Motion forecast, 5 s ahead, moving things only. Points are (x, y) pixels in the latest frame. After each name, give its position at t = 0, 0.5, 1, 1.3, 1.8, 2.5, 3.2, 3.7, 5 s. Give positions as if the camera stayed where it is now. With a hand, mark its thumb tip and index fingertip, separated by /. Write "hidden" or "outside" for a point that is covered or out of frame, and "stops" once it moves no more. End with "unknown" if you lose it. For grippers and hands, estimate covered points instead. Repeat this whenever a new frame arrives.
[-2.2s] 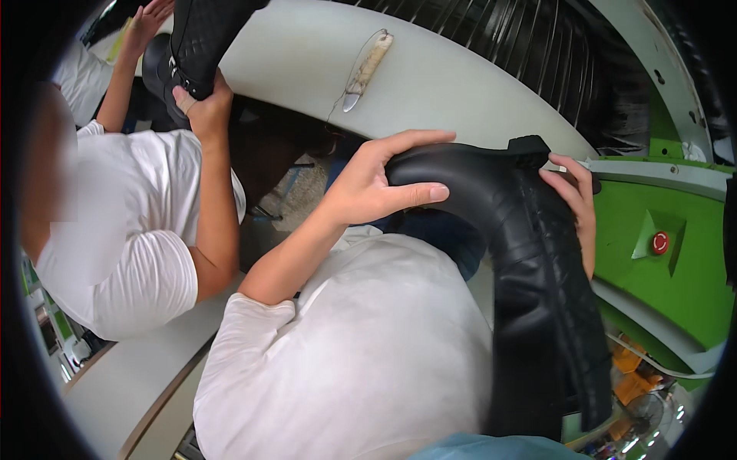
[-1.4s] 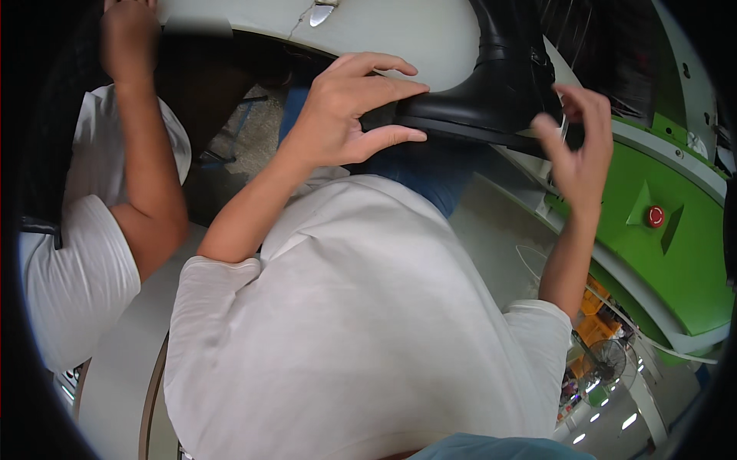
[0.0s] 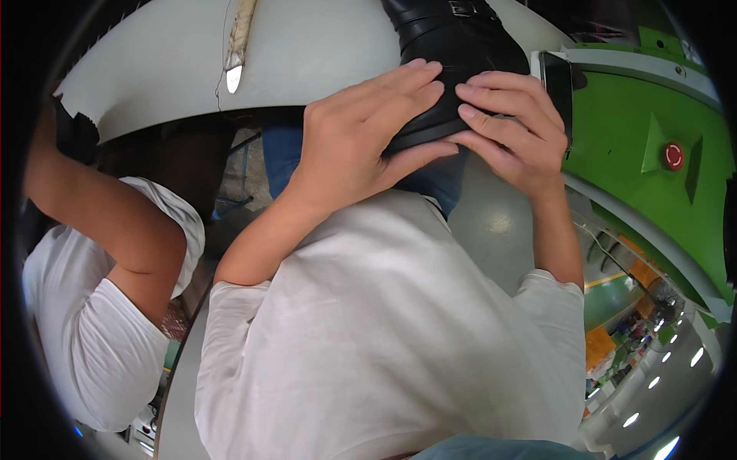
black quilted boot with sole: (458, 44) (445, 32) (535, 9) (160, 67) outside outside (391, 42) (405, 37) outside
left hand: (435, 147)/(432, 90) (413, 132)/(398, 92) (466, 199)/(513, 189) (522, 89)/outside (500, 51)/outside (522, 49)/outside (333, 90)/(470, 3) (380, 117)/(380, 60) (503, 142)/(544, 58)
right hand: (454, 138)/(462, 109) (482, 59)/(494, 16) (561, 131)/(580, 24) (567, 106)/outside (615, 23)/outside (611, 21)/outside (449, 113)/(486, 30) (461, 112)/(488, 89) (505, 140)/(598, 66)

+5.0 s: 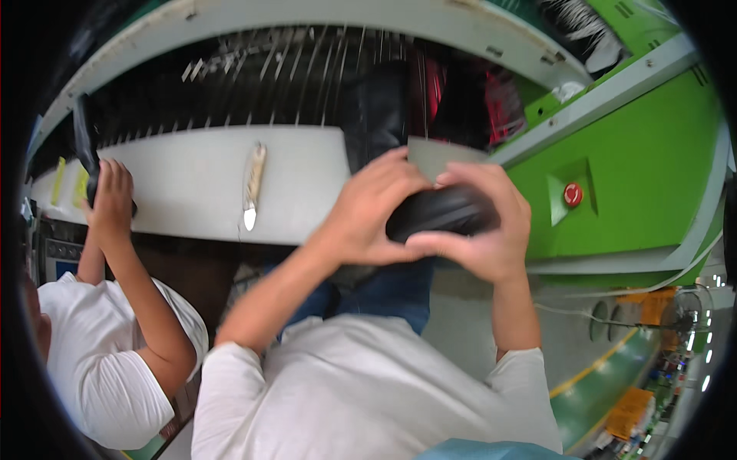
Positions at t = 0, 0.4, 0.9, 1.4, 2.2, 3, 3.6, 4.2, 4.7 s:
black quilted boot with sole: (386, 132) (373, 186) (378, 173) (371, 201) (392, 197) (477, 275) (495, 225) hidden outside
left hand: (423, 247)/(429, 182) (330, 248)/(293, 208) (355, 247)/(351, 208) (355, 241)/(347, 213) (353, 272)/(342, 232) (312, 130)/(397, 193) (341, 98)/(363, 90) (373, 224)/(372, 216) (372, 231)/(369, 223)
right hand: (414, 242)/(447, 173) (375, 256)/(388, 221) (373, 242)/(379, 233) (385, 249)/(395, 209) (398, 211)/(408, 185) (443, 320)/(465, 273) (449, 259)/(487, 223) unknown

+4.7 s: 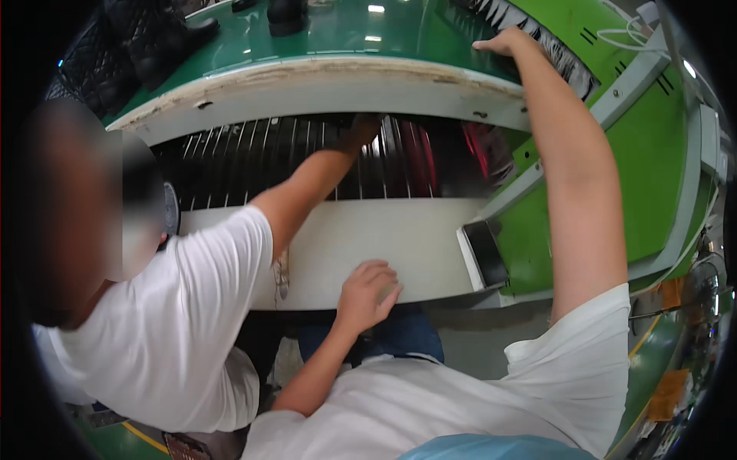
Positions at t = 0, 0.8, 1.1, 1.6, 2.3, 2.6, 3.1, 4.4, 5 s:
black quilted boot upper: hidden (440, 142) (438, 152) (430, 139) (375, 190) (416, 238) (428, 230) (435, 219) (416, 243)
black rubber sole: hidden (346, 232) (341, 249) (339, 239) (328, 249) stops
left hand: (392, 287)/(389, 280) (341, 244)/(304, 238) (350, 281)/(317, 274) (356, 277)/(327, 266) (381, 216)/(366, 190) (420, 217)/(413, 190) (423, 287)/(435, 236) (455, 277)/(457, 239) (401, 271)/(410, 240)
right hand: (461, 40)/(489, 33) (424, 174)/(452, 146) (440, 167)/(463, 148) (441, 117)/(436, 119) (407, 219)/(409, 223) (462, 242)/(442, 257) (473, 193)/(456, 208) (485, 217)/(483, 209) (414, 263)/(420, 236)

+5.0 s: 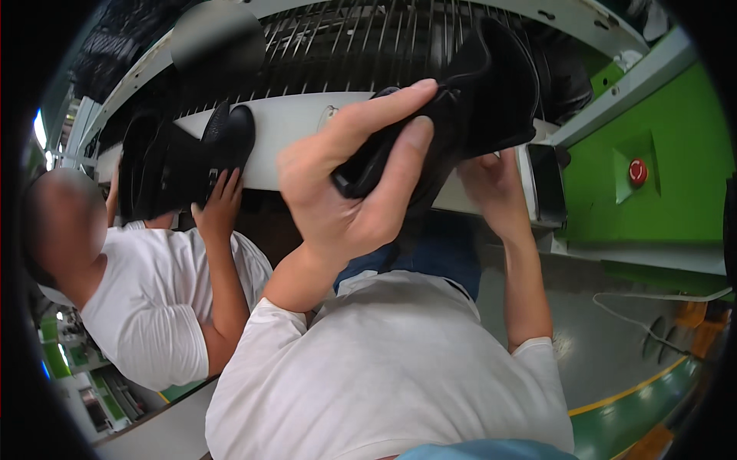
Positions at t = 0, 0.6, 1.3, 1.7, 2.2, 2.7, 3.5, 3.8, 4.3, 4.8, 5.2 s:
black quilted boot upper: (455, 127) (429, 138) (485, 219) (488, 215) (506, 221) (523, 204) (439, 219) (432, 222) (442, 238) (437, 224) (437, 220)
black rubber sole: (370, 133) (370, 133) (370, 133) (370, 133) (366, 150) (415, 126) (412, 93) (409, 92) (411, 94) (414, 97) (416, 105)
left hand: (410, 129)/(419, 88) (415, 86)/(447, 114) (498, 126)/(477, 56) (506, 139)/(510, 100) (390, 95)/(386, 85) (415, 60)/(419, 52) (433, 128)/(424, 68) (429, 126)/(424, 71) unknown
right hand: (460, 164)/(473, 137) (444, 157)/(448, 142) (498, 175)/(475, 149) (509, 194)/(474, 160) (543, 170)/(469, 155) (544, 140)/(462, 143) (482, 203)/(424, 188) (475, 202)/(421, 188) (473, 202)/(419, 190) (479, 202)/(421, 190) (472, 204)/(424, 177)

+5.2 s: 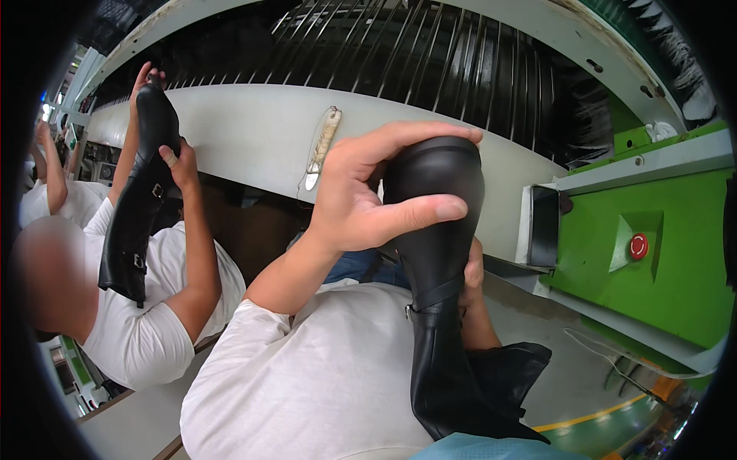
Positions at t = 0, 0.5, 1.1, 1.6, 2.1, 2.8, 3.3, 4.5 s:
black quilted boot upper: (438, 282) (426, 290) (465, 284) (494, 263) (442, 181) (417, 185) (421, 176) (449, 181)
black rubber sole: (435, 145) (378, 140) (436, 197) (426, 198) (422, 262) (405, 245) (422, 246) (452, 248)
left hand: (455, 208)/(458, 131) (412, 223)/(395, 124) (377, 264)/(391, 185) (390, 259)/(393, 186) (365, 263)/(364, 222) (398, 258)/(396, 218) (403, 261)/(397, 227) (406, 265)/(400, 235)
right hand: (476, 266)/(423, 211) (462, 246)/(453, 222) (488, 244)/(485, 232) (505, 234)/(497, 199) (509, 185)/(501, 213) (419, 251)/(414, 237) (416, 257)/(422, 223) (474, 173)/(466, 171)

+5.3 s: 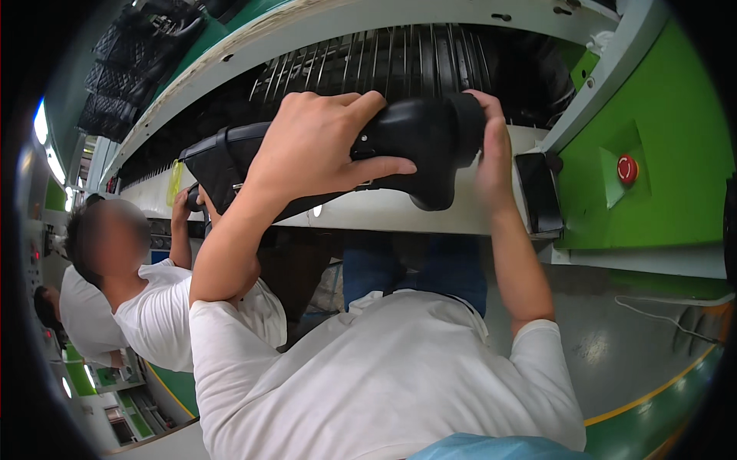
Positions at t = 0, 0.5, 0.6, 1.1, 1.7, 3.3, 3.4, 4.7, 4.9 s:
black quilted boot upper: (386, 138) (392, 137) (392, 138) (399, 159) (386, 161) (412, 182) (409, 176) (440, 182) (450, 184)
black rubber sole: (464, 132) (461, 134) (461, 134) (472, 146) (415, 220) (450, 194) (446, 189) (434, 236) (437, 241)
left hand: (397, 170)/(371, 110) (399, 170)/(380, 104) (400, 173)/(382, 106) (408, 203)/(395, 130) (342, 195)/(369, 173) (428, 215)/(425, 145) (430, 216)/(421, 138) (425, 229)/(416, 207) (413, 224)/(413, 222)
right hand: (492, 110)/(461, 96) (475, 101)/(448, 96) (474, 105)/(449, 97) (475, 148)/(463, 117) (445, 215)/(448, 168) (452, 212)/(458, 111) (442, 208)/(456, 88) (442, 231)/(449, 188) (477, 173)/(518, 149)

